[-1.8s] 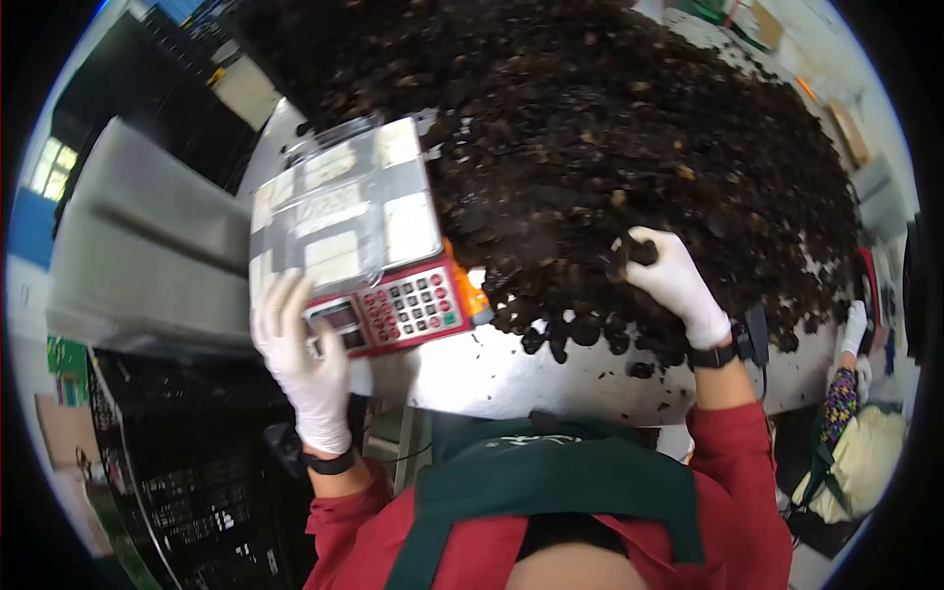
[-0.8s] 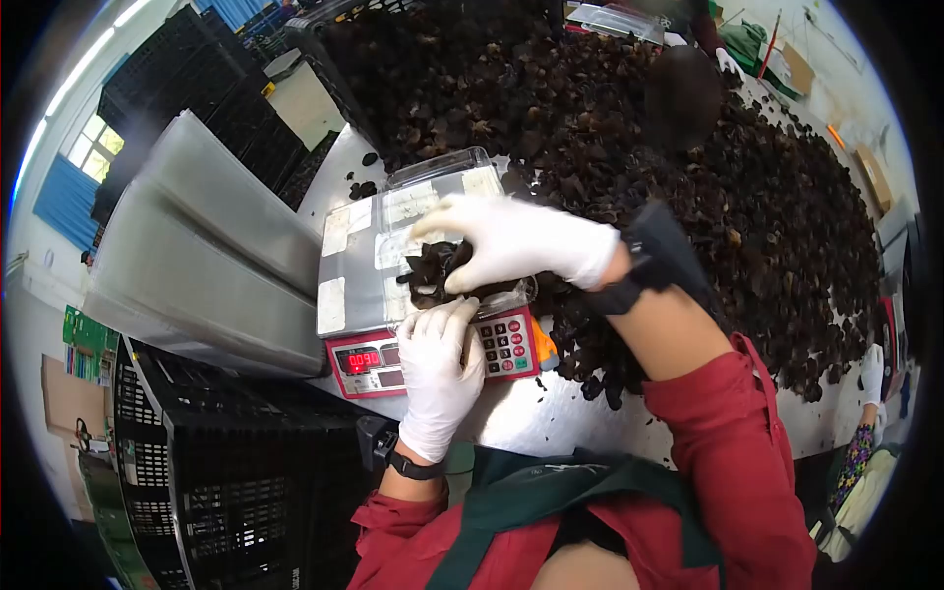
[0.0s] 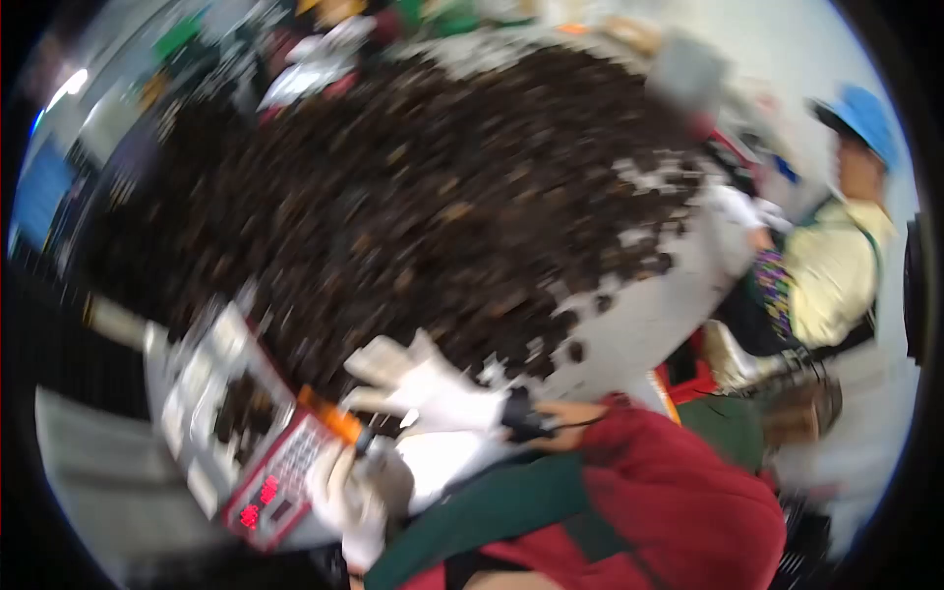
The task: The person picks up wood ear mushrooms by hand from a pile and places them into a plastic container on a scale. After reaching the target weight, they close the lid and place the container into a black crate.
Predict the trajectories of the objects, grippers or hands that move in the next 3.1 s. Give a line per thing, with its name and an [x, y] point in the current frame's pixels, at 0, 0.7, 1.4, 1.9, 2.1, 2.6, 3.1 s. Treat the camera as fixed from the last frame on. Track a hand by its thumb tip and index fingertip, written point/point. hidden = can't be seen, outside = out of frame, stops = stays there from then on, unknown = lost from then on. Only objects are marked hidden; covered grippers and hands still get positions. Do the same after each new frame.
handful of wood ear mushrooms: hidden hidden [357, 322] [223, 428] hidden hidden hidden
left hand: [358, 470]/[349, 451] [378, 465]/[377, 445] [259, 507]/[242, 486] [219, 459]/[171, 429] [232, 458]/[189, 428] [214, 489]/[173, 448] [264, 417]/[254, 408]
right hand: [408, 431]/[362, 395] [396, 408]/[393, 390] [340, 320]/[343, 323] [227, 437]/[216, 428] [231, 443]/[190, 430] [263, 385]/[219, 366] [424, 429]/[390, 404]

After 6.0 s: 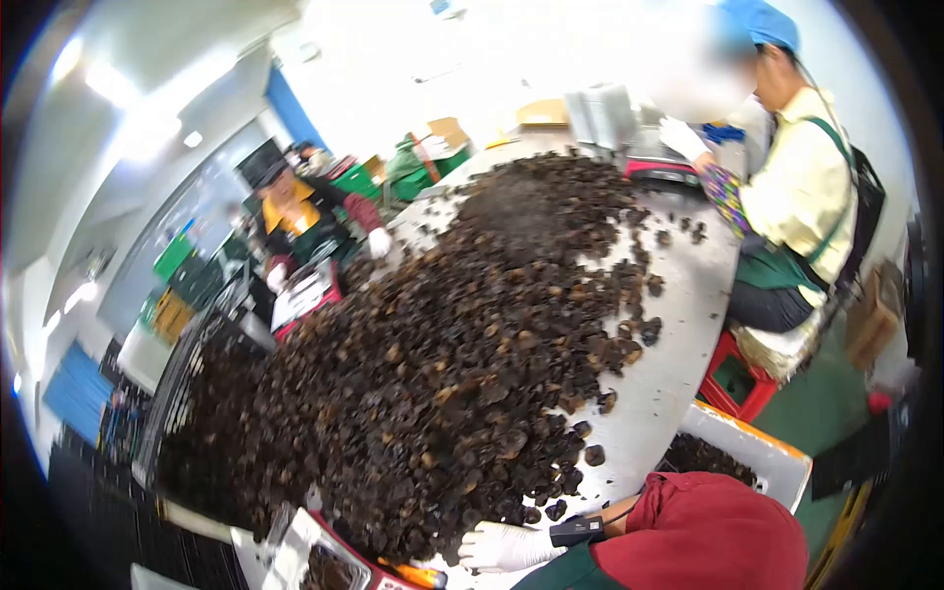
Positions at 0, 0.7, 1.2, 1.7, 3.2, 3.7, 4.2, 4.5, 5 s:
small bunch of wood ear mushrooms: hidden hidden [319, 542] [288, 566] hidden hidden hidden hidden hidden
left hand: outside outside outside outside/[292, 587] outside/[279, 578] outside/[270, 572] [286, 582]/[271, 573] [318, 586]/[300, 574] outside/[184, 580]
right hand: [480, 571]/[474, 564] [450, 556]/[447, 554] [320, 553]/[315, 541] [275, 582]/[273, 561] [289, 558]/[266, 556] [288, 583]/[277, 581] outside [470, 581]/[460, 585] [430, 582]/[415, 583]

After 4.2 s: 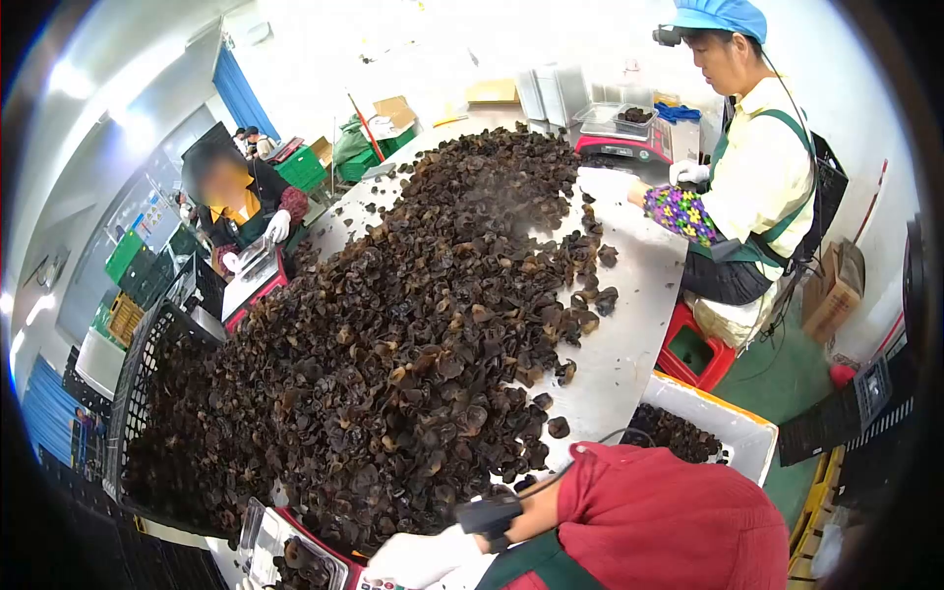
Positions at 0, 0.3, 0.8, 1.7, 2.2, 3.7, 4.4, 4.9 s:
clear plastic clamshell container: [292, 560] [292, 560] [292, 560] [305, 564] [277, 581] outside hidden hidden
handful of wood ear mushrooms: [301, 566] [301, 566] [301, 566] [301, 566] [301, 566] outside hidden hidden
left hand: [267, 588]/[251, 581] [299, 589]/[279, 577] outside [255, 570]/[237, 563] outside/[219, 577] outside unknown
right hand: [391, 587]/[380, 585] [450, 567]/[440, 572] [409, 572]/[394, 574] [295, 525]/[286, 527] outside/[257, 589] outside outside [439, 565]/[422, 570]

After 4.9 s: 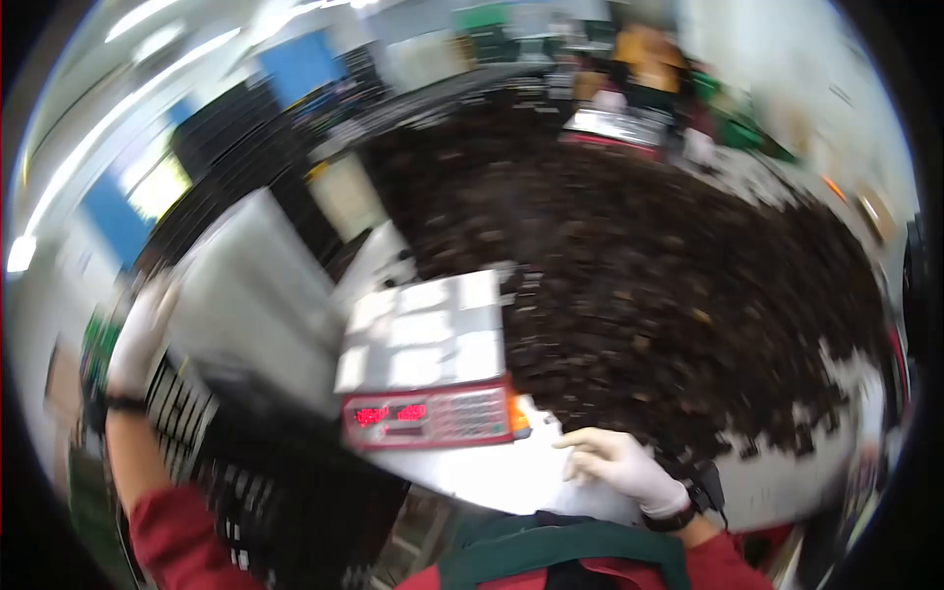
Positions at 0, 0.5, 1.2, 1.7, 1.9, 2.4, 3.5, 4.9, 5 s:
handful of wood ear mushrooms: hidden hidden hidden hidden hidden hidden hidden [499, 313] [475, 314]
left hand: [178, 295]/[178, 276] [170, 271]/[169, 267] [466, 401]/[462, 360] [544, 472]/[556, 461] [541, 481]/[551, 471] [541, 484]/[549, 474] [540, 487]/[554, 479] [433, 372]/[426, 351] [456, 363]/[444, 343]
right hand: [577, 458]/[557, 446] [618, 472]/[601, 462] [711, 475]/[737, 444] [684, 411]/[703, 383] [675, 392]/[681, 384] [706, 378]/[710, 376] [654, 442]/[673, 407] [489, 290]/[474, 298] [456, 294]/[440, 304]

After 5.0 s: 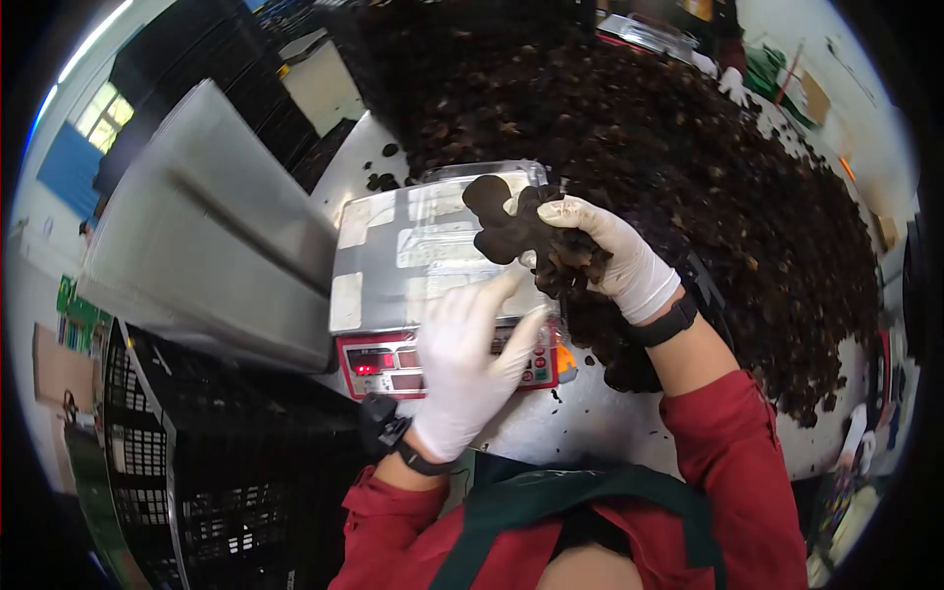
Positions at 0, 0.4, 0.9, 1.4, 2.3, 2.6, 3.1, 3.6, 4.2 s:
handful of wood ear mushrooms: [534, 232] [504, 240] [484, 283] stops
small wood ear mushroom scrap: hidden [462, 294] [424, 318] [449, 336] hidden hidden hidden hidden hidden
single wood ear mushroom piece: hidden hidden hidden hidden hidden hidden [726, 384] [744, 419] [721, 429]
left hand: [526, 309]/[517, 282] [460, 310]/[450, 298] [433, 324]/[418, 311] [456, 335]/[445, 327] [637, 446]/[663, 421] [617, 454]/[642, 431] [610, 441]/[631, 431] stops
right hand: [541, 209]/[506, 220] [497, 220]/[479, 222] [479, 224]/[455, 237] [539, 288]/[517, 261] [734, 507]/[741, 504] [724, 448]/[745, 424] [725, 388]/[731, 381] [754, 421]/[749, 413] [717, 419]/[728, 425]

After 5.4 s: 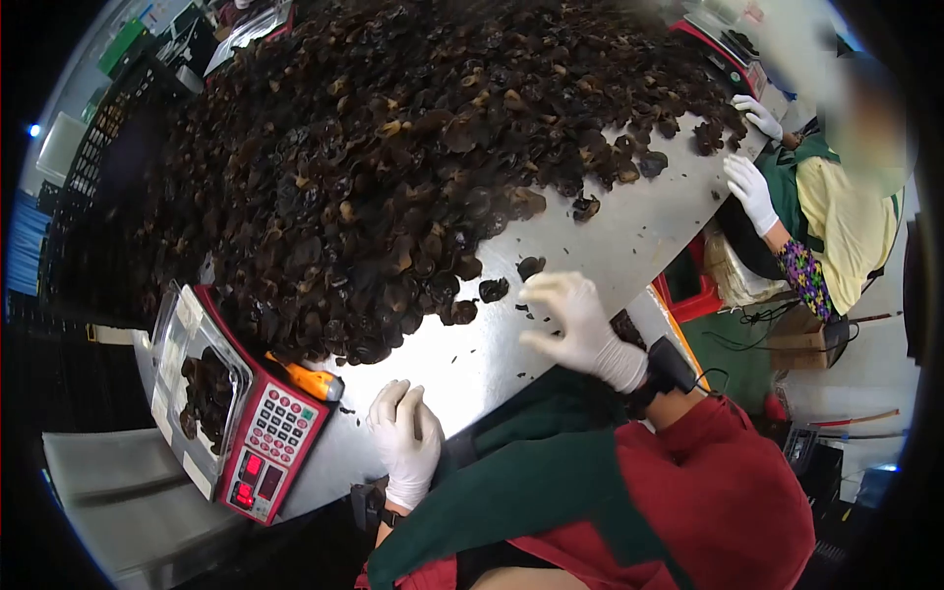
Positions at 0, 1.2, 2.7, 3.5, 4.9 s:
small bunch of wood ear mushrooms: hidden hidden [448, 133] [559, 173] [439, 385]
left hand: [420, 406]/[421, 391] [420, 414]/[423, 399] [423, 407]/[425, 393] [421, 407]/[422, 396] [446, 385]/[438, 359]
right hand: [532, 332]/[529, 298] [646, 306]/[664, 272] [439, 138]/[444, 136] [572, 167]/[548, 169] [447, 400]/[450, 374]

